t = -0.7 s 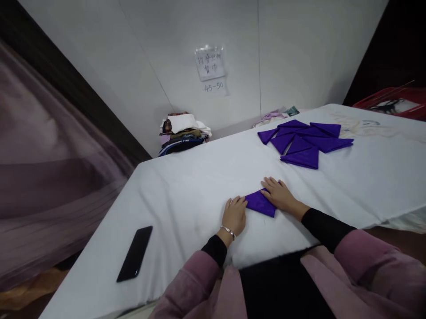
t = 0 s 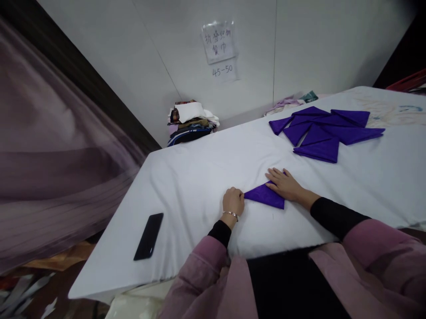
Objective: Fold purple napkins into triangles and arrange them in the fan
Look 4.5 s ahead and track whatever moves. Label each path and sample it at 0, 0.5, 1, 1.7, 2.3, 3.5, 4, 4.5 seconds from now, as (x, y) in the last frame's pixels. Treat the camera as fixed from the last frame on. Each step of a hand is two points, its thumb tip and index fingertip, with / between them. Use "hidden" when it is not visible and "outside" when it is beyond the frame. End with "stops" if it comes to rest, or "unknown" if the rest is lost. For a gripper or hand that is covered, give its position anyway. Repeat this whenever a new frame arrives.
purple napkin: (268, 195) (271, 192) (263, 183) (266, 182) (271, 181) (254, 184) stops
left hand: (243, 193)/(243, 195) (250, 194)/(247, 196) (242, 182)/(243, 178) (262, 185)/(262, 177) (264, 189)/(268, 175) (251, 203)/(243, 183) (236, 199)/(237, 194) (233, 199)/(236, 198)
right hand: (266, 185)/(264, 176) (282, 180)/(273, 173) (279, 170)/(279, 170) (284, 187)/(276, 187) (243, 179)/(245, 168) (257, 190)/(260, 174) stops

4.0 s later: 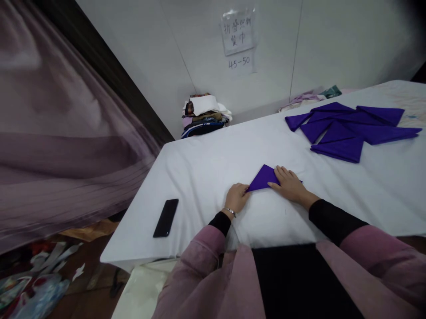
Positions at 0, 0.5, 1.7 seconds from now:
purple napkin: (265, 178) (265, 177) (276, 177)
left hand: (248, 191)/(249, 187) (244, 191)/(247, 190) (271, 175)/(270, 173)
right hand: (269, 183)/(273, 169) (269, 184)/(273, 169) (289, 185)/(285, 175)

